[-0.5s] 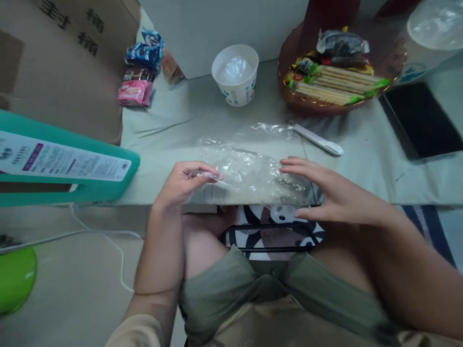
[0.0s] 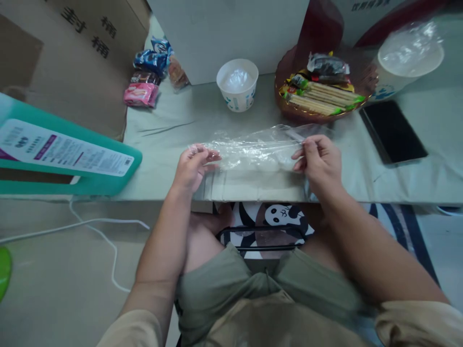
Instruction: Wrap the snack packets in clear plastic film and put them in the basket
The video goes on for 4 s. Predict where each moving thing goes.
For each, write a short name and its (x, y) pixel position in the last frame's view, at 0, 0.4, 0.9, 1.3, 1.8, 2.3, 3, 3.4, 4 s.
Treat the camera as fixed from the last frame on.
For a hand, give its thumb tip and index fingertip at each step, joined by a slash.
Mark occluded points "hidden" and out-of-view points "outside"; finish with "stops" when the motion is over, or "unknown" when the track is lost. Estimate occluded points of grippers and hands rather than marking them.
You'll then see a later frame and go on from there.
clear plastic film sheet: (257, 151) (252, 159) (246, 164) (242, 176) (253, 138) (258, 156) (255, 154) (256, 158) (268, 147)
left hand: (212, 151)/(204, 154) (208, 153)/(206, 153) (212, 157)/(207, 135) (233, 174)/(227, 144) (251, 155)/(249, 157) (236, 149)/(237, 158) (248, 152)/(246, 152) (231, 143)/(231, 155) (267, 148)/(260, 135)
right hand: (304, 136)/(300, 146) (294, 149)/(299, 137) (285, 168)/(282, 141) (248, 183)/(240, 155) (256, 156)/(258, 157) (275, 150)/(270, 156) (259, 150)/(269, 130) (277, 153)/(272, 156) (271, 152)/(277, 153)

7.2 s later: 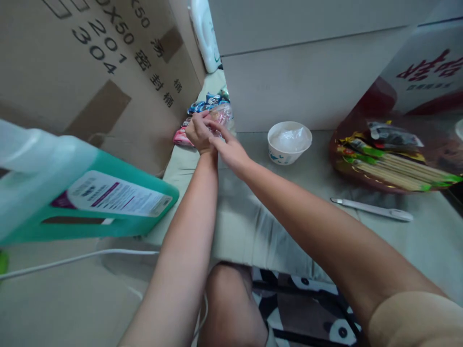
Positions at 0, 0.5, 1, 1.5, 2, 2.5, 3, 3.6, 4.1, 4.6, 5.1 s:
clear plastic film sheet: (220, 118) (332, 211) (331, 225) (333, 220) (336, 224) (338, 227) (339, 226) (340, 229) (339, 228) (341, 227) (339, 231)
pink sausage snack packet: (218, 119) (325, 212) (332, 228) (334, 223) (337, 226) (339, 230) (339, 229) (340, 231) (340, 230) (341, 228) (338, 232)
left hand: (191, 113)/(213, 118) (304, 184)/(307, 206) (331, 236)/(319, 207) (330, 225)/(320, 209) (325, 220)/(324, 216) (324, 217)/(331, 225) (326, 218)/(330, 224) (326, 222)/(332, 230) (328, 223)/(332, 229) (329, 225)/(330, 224) (328, 226)/(324, 218)
right hand: (203, 137)/(199, 125) (372, 237)/(364, 225) (356, 239)/(347, 230) (358, 238)/(349, 228) (354, 235)/(348, 228) (353, 234)/(352, 231) (354, 236)/(350, 230) (354, 236)/(350, 227) (354, 235)/(351, 229) (356, 237)/(347, 225) (384, 232)/(370, 221)

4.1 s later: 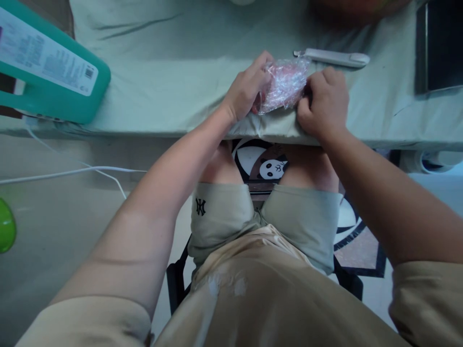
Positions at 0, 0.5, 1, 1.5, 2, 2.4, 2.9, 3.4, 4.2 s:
clear plastic film sheet: (282, 85) (285, 84) (281, 87) (280, 92) (279, 92) (278, 93) (257, 88) (265, 85) (259, 105)
pink sausage snack packet: (281, 85) (283, 84) (279, 87) (277, 93) (277, 94) (274, 94) stops
white utility knife: (333, 57) (333, 57) (326, 57) (352, 64) (312, 91) (358, 78) (357, 65) stops
left hand: (269, 72)/(272, 77) (273, 81)/(272, 77) (271, 81)/(269, 75) (263, 73)/(267, 68) (262, 79)/(263, 72) (262, 82)/(264, 54) (237, 55)/(234, 68) (202, 38)/(201, 49) (203, 125)/(211, 128)
right hand: (297, 97)/(296, 93) (297, 95)/(293, 89) (321, 81)/(314, 73) (353, 78)/(342, 70) (321, 98)/(308, 98) (364, 92)/(357, 88) (290, 92)/(269, 66) (339, 87)/(325, 88) (317, 129)/(303, 108)

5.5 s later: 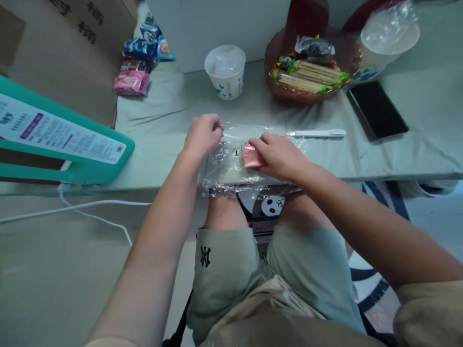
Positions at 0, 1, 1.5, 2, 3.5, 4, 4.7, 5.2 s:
clear plastic film sheet: (242, 162) (261, 156) (256, 156) (262, 155) (247, 173) (247, 161) (257, 154) (247, 156)
pink sausage snack packet: (255, 155) (323, 45) (323, 52) stops
left hand: (217, 132)/(224, 134) (224, 126)/(225, 131) (218, 124)/(218, 104) (228, 162)/(240, 151) (205, 179)/(209, 181) (204, 169)/(205, 176) (212, 137)/(207, 146) (198, 149)/(193, 140)
right hand: (259, 163)/(249, 149) (319, 53)/(325, 38) (298, 194)/(286, 178) (299, 145)/(297, 129) (293, 196)/(291, 192) (292, 177)/(291, 169) (298, 164)/(304, 151) (300, 161)/(310, 139)

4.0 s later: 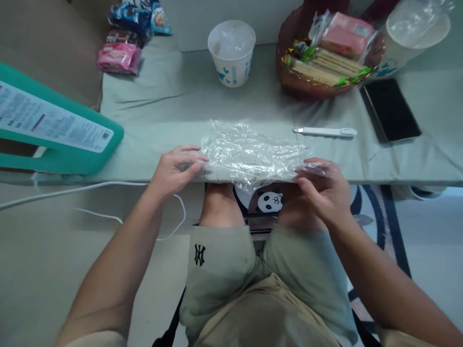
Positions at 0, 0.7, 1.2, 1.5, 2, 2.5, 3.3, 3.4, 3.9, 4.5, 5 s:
clear plastic film sheet: (252, 157) (262, 150) (250, 152) (250, 153) (237, 164) (238, 180) (264, 144) (260, 153) (258, 160) (259, 147) (256, 150)
left hand: (204, 164)/(204, 171) (213, 127)/(207, 138) (197, 140)/(191, 129) (211, 144)/(214, 123) (203, 150)/(197, 98) (214, 134)/(216, 91) (242, 140)/(243, 141) (241, 136)/(242, 143) (250, 148)/(236, 140) (246, 138)/(245, 133) (237, 131)/(239, 141)
right hand: (300, 177)/(299, 169) (306, 163)/(312, 149) (308, 160)/(321, 136) (273, 163)/(277, 127) (249, 156)/(228, 132) (241, 181)/(245, 175) (274, 136)/(275, 143) (277, 136)/(276, 140) (264, 146)/(271, 115) (268, 143)/(274, 139) (280, 140)/(273, 147)

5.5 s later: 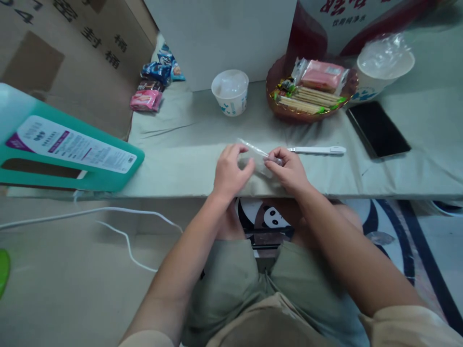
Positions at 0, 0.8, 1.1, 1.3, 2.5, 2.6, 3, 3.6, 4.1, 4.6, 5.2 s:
clear plastic film sheet: (257, 156) (232, 74) hidden hidden (221, 85) stops
bright pink wafer packet: (145, 100) (145, 100) (145, 100) (145, 100) (145, 100) (145, 100) (145, 100) (145, 100) (170, 130) (212, 159) (264, 137)
dark brown snack packet: (149, 87) (149, 87) (149, 87) (149, 87) (149, 87) (149, 87) (149, 87) (149, 87) (155, 112) (191, 141) (191, 141)
blue cookie packet bundle: (156, 72) (156, 72) (156, 72) (156, 72) (156, 72) (156, 72) (156, 72) (148, 80) (156, 93) (189, 120) (189, 120)
left hand: (247, 159)/(245, 154) (232, 86)/(229, 79) (244, 96)/(239, 102) unknown
right hand: (264, 165)/(270, 163) (260, 157)/(260, 164) (261, 157)/(260, 165) (260, 159)/(259, 167) (255, 163)/(256, 171) (253, 164)/(255, 171) (200, 144)/(202, 149) (134, 88)/(139, 78) (147, 121)/(150, 110) (210, 159)/(205, 138) (275, 138)/(263, 159)

